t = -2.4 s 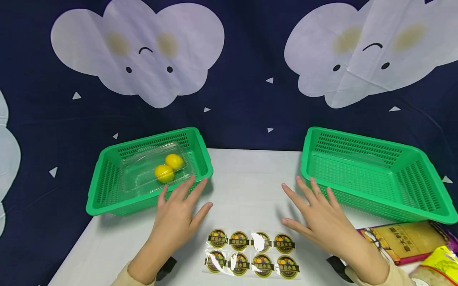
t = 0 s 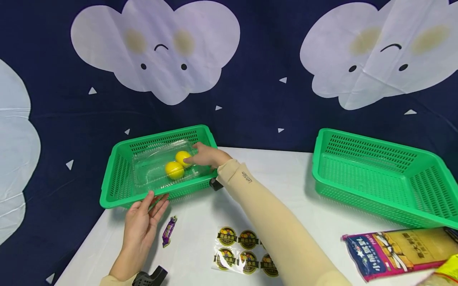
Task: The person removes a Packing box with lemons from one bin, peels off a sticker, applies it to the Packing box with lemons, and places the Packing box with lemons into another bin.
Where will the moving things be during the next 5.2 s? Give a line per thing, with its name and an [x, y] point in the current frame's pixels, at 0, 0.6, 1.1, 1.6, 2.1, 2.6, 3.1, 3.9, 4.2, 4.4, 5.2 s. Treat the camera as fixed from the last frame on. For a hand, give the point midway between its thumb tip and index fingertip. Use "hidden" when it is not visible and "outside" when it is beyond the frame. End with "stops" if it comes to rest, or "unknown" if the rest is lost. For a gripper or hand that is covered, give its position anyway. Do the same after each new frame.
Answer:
clear plastic box with two lemons: [167, 165] [167, 165] [162, 165] [160, 167] [160, 160] [169, 151] [191, 140] [230, 137] [241, 139] [248, 141] [261, 155]
right hand: [189, 153] [193, 155] [189, 153] [192, 150] [194, 144] [202, 138] [223, 132] [261, 134] [273, 137] [280, 140] [291, 156]

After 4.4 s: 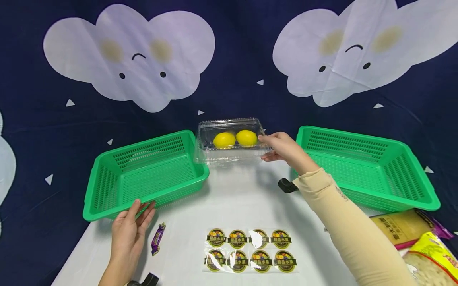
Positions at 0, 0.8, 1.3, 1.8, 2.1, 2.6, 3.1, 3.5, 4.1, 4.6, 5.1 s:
clear plastic box with two lemons: [230, 142] [244, 155] [245, 159] [246, 166] stops
left hand: [140, 199] [140, 199] [140, 199] [139, 199] [140, 199] [140, 199] [140, 199] [140, 200] [165, 206] [190, 222] [201, 230]
right hand: [261, 140] [273, 154] [275, 159] [275, 164] [275, 166] [277, 167] [278, 167] [280, 166] [283, 173] [270, 199] [232, 233]

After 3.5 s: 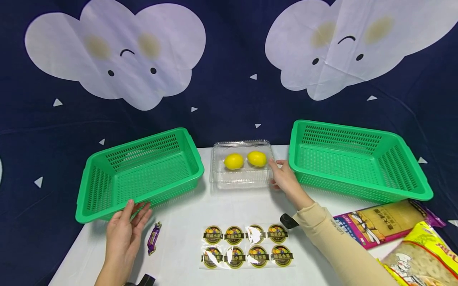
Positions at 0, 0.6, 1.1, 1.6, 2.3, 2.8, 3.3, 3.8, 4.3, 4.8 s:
left hand: [133, 200] [159, 205] [186, 220] [197, 228] [202, 235] stops
right hand: [275, 161] [278, 169] [266, 195] [228, 230] [223, 235] [223, 235] [222, 234] [211, 228] [207, 228] [208, 226]

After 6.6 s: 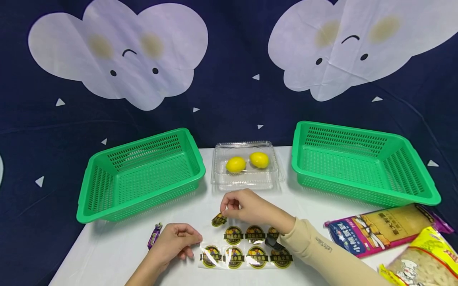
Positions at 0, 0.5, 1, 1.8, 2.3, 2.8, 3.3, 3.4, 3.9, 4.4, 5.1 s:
round black and gold sticker: [219, 219] [225, 212] [229, 209] [230, 197] [235, 184] [242, 169] [244, 156] [244, 155] [244, 152] [243, 154] [244, 157]
left hand: [202, 239] [206, 223] [225, 209] [224, 195] [229, 183] [234, 169] [237, 157] [237, 155] [237, 154] [236, 156] [235, 159]
right hand: [224, 216] [232, 208] [236, 205] [240, 193] [245, 186] [252, 170] [254, 157] [253, 155] [253, 155] [253, 157] [256, 159]

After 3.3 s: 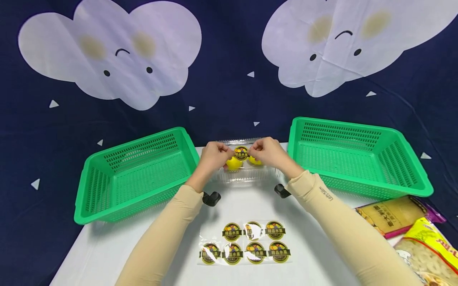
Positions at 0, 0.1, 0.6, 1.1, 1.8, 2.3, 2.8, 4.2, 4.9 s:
left hand: [234, 154] [234, 153] [234, 152] [233, 154] [233, 156] [233, 156] [235, 155] [229, 160] [230, 169]
right hand: [251, 154] [250, 153] [250, 152] [250, 154] [253, 156] [252, 156] [246, 157] [248, 166] [250, 165]

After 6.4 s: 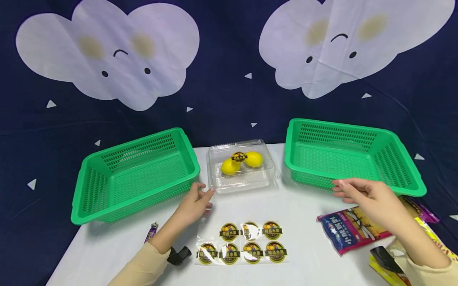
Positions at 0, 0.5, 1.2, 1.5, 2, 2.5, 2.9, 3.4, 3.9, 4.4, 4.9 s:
clear plastic box with two lemons: [241, 167] [241, 167] [241, 167] [241, 167] [242, 167] [242, 168] [242, 167] [243, 163] [243, 149] [275, 124] [314, 120]
round black and gold sticker: [239, 156] [239, 156] [239, 156] [239, 157] [241, 157] [241, 157] [241, 157] [241, 155] [243, 139] [272, 113] [311, 107]
left hand: [211, 188] [210, 182] [214, 178] [214, 179] [216, 176] [216, 171] [214, 171] [212, 171] [213, 157] [237, 127] [276, 116]
right hand: [338, 184] [344, 184] [354, 180] [353, 179] [352, 180] [352, 182] [350, 181] stops

